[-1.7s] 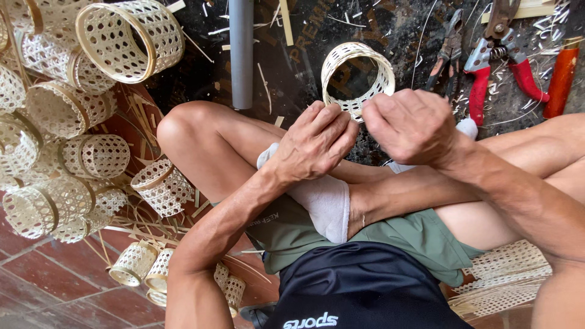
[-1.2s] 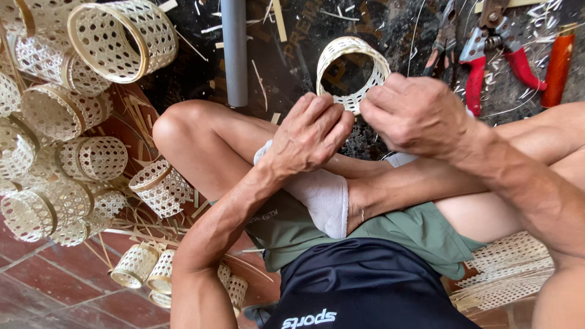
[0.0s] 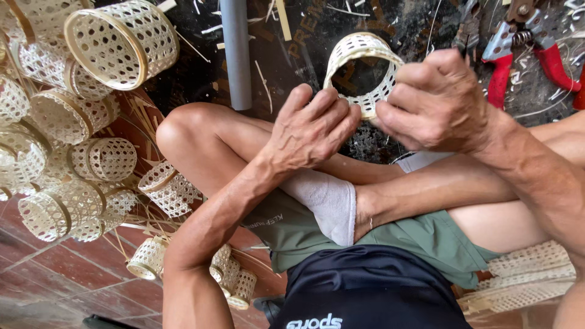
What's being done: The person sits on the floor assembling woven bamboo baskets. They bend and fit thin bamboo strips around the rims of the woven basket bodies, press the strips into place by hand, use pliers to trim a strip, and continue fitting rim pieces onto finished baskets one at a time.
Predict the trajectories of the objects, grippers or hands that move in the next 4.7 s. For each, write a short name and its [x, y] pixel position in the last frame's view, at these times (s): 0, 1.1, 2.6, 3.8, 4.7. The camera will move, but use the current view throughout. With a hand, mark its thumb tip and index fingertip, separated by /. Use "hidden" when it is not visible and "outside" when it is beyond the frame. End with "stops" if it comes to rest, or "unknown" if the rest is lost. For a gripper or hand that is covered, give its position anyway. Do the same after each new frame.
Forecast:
woven bamboo basket with rim strips: [364, 75] [362, 74] [341, 234] [338, 224] [342, 227]
left hand: [348, 128]/[358, 104] [351, 123]/[360, 109] [332, 249]/[317, 265] [335, 245]/[327, 247] [333, 263]/[345, 245]
right hand: [375, 115]/[389, 106] [374, 111]/[386, 103] [354, 236]/[369, 242] [358, 238]/[375, 243] [365, 255]/[373, 247]

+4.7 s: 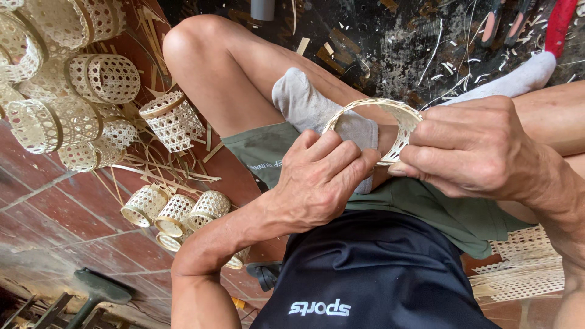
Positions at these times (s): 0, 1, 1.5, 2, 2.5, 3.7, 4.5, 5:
woven bamboo basket with rim strips: [375, 132] [374, 103] [376, 134] [377, 135] [376, 144] [366, 145] [325, 151] [324, 145]
left hand: [357, 178]/[378, 151] [360, 141]/[372, 113] [357, 186]/[372, 164] [349, 180]/[366, 166] [334, 180]/[351, 172] [343, 193]/[351, 181] [341, 186]/[333, 176] [338, 188]/[337, 175]
right hand: [399, 168]/[412, 154] [405, 126]/[394, 111] [408, 174]/[394, 160] [389, 181]/[382, 162] [374, 191]/[386, 182] [403, 189]/[401, 170] [363, 166]/[363, 156] [366, 160]/[366, 135]

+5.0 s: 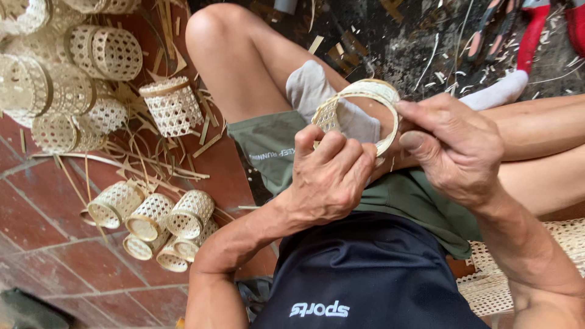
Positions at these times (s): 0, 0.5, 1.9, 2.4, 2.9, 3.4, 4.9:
woven bamboo basket with rim strips: [358, 117] [370, 134] [368, 182] [373, 122] [361, 131] [368, 136] [387, 165]
left hand: [367, 164]/[371, 147] [367, 195]/[370, 171] [358, 227]/[347, 220] [351, 109]/[345, 104] [357, 90]/[344, 91] [356, 112]/[354, 101] [360, 196]/[397, 111]
right hand: [402, 133]/[404, 107] [393, 120]/[400, 99] [401, 220]/[411, 209] [392, 100]/[403, 106] [391, 87]/[403, 91] [378, 119]/[400, 123] [405, 136]/[406, 127]

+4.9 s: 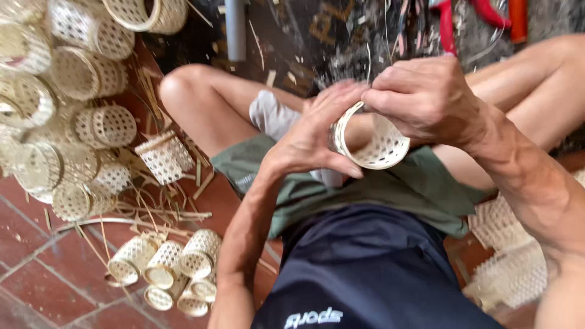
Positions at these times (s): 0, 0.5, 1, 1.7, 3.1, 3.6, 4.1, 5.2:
woven bamboo basket with rim strips: [370, 135] [346, 132] [341, 109] [338, 109] [340, 146] [347, 153] [338, 141] [344, 133]
left hand: [355, 174]/[366, 86] [365, 175]/[356, 110] [357, 152]/[325, 80] [333, 132]/[335, 113] [321, 189]/[330, 172] [322, 153]/[315, 137] [334, 156]/[326, 148] [306, 125]/[312, 111]
right hand: [376, 103]/[374, 95] [372, 145]/[358, 129] [359, 139]/[358, 123] [352, 127]/[352, 116] [371, 169]/[371, 158] [370, 149]/[372, 136] [362, 144]/[364, 131] [379, 117]/[373, 105]

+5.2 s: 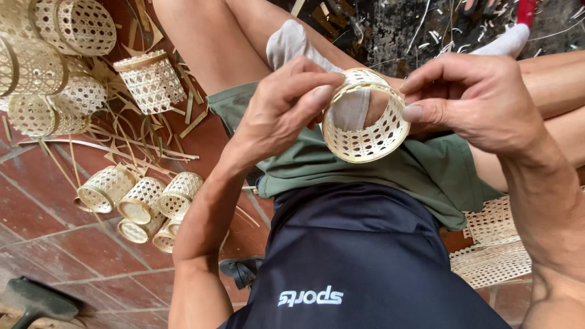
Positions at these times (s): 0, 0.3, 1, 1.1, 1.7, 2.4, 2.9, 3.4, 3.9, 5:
woven bamboo basket with rim strips: [366, 115] [365, 113] [328, 159] [323, 166] [328, 169] outside outside [396, 22] [396, 30] [392, 24]
left hand: [326, 97]/[336, 81] [336, 151]/[313, 88] [309, 158]/[296, 130] [314, 151]/[300, 137] [325, 157]/[315, 149] outside outside outside outside/[377, 2] [361, 14]/outside
right hand: [411, 106]/[407, 89] [397, 118]/[405, 89] [360, 145]/[357, 131] [356, 147]/[351, 136] [356, 153]/[359, 144] outside outside outside outside/[432, 7] [410, 44]/[421, 40]

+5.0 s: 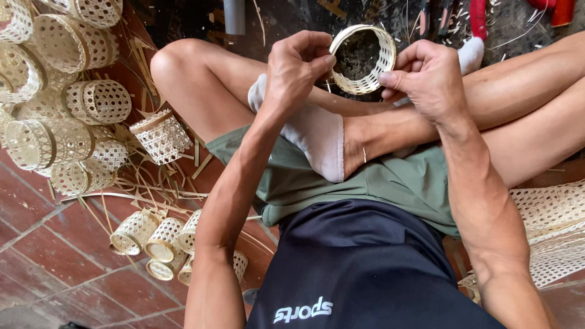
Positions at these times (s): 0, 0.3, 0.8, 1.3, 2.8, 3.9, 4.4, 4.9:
woven bamboo basket with rim strips: [362, 59] [361, 61] [373, 51] [372, 51] [361, 70] [355, 65] [355, 59] [358, 65]
left hand: [332, 57]/[330, 42] [328, 55]/[328, 48] [344, 45]/[348, 16] [356, 26]/[344, 31] [326, 61]/[339, 44] [335, 86]/[338, 57] [342, 38]/[332, 44] [340, 42]/[333, 48]
right hand: [382, 73]/[392, 68] [380, 74]/[389, 71] [404, 56]/[415, 59] [376, 25]/[395, 26] [387, 33]/[387, 30] [389, 64]/[393, 57] [361, 30]/[379, 34] [373, 43]/[379, 33]

